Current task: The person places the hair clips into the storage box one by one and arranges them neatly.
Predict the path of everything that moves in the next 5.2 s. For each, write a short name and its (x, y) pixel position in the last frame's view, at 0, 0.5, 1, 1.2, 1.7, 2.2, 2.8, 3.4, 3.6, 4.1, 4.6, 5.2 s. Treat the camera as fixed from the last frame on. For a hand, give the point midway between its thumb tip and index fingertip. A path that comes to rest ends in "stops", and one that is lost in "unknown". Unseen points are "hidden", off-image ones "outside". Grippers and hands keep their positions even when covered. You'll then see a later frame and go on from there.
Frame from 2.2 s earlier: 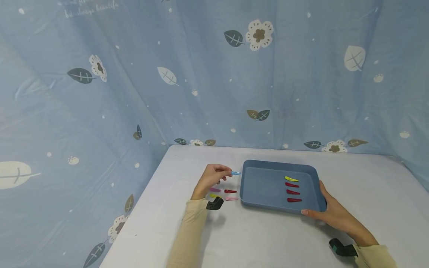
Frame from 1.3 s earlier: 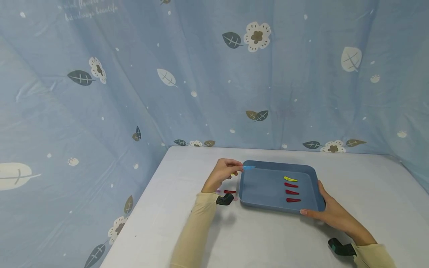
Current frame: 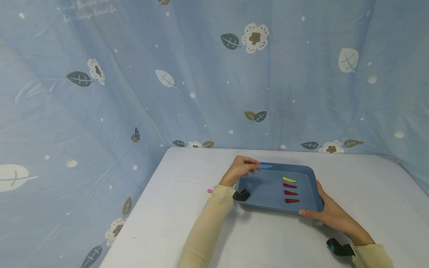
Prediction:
blue hair clip: (265, 167) (269, 168) (272, 172) (272, 172) (274, 176) stops
left hand: (259, 166) (263, 168) (265, 170) (266, 171) (268, 174) (268, 176) (269, 177) (269, 178) (270, 178) (269, 177) (265, 172) (253, 167)

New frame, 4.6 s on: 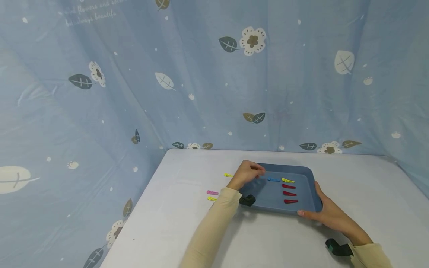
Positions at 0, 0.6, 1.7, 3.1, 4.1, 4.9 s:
left hand: (264, 173) (252, 168) (214, 169) (205, 187) (206, 192) (205, 188)

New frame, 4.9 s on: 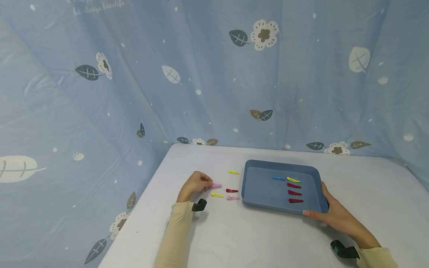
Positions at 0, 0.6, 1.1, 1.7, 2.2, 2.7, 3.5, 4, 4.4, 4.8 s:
pink hair clip: (216, 186) (218, 181) (220, 178) (228, 173) (236, 170) (243, 167) (253, 165) (261, 166) (266, 167) (271, 169)
left hand: (210, 185) (212, 180) (214, 177) (222, 174) (230, 170) (236, 168) (247, 165) (254, 165) (259, 167) (264, 168)

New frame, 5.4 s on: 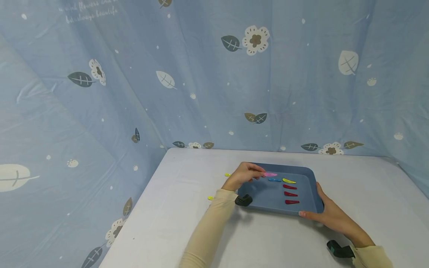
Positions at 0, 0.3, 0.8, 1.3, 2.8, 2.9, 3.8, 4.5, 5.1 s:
pink hair clip: (270, 175) (272, 177) (274, 181) (275, 183) stops
left hand: (264, 174) (266, 176) (268, 180) (270, 183) (270, 185) (270, 185) (269, 183) (244, 167) (228, 171)

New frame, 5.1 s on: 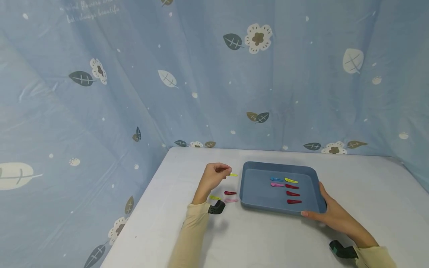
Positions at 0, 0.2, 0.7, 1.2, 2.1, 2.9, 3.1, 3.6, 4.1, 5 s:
red hair clip: (230, 193) (230, 193) (230, 193) (230, 193) (230, 192) (227, 184) (228, 182) (229, 179) (235, 177) (250, 176)
left hand: (230, 171) (229, 174) (227, 181) (226, 189) (225, 194) (222, 184) (222, 182) (223, 179) (227, 177) (243, 178)

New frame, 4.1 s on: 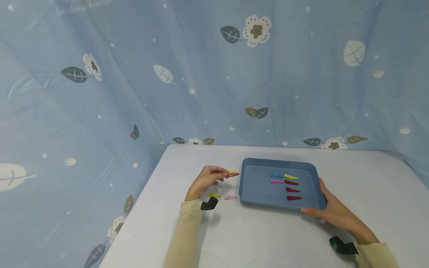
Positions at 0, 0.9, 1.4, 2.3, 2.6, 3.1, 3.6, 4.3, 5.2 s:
red hair clip: (233, 175) (248, 174) (257, 174) (268, 177) (271, 178) (274, 182) (276, 185) (277, 188) (277, 188)
left hand: (226, 175) (242, 175) (250, 176) (262, 177) (265, 178) (268, 182) (271, 185) stops

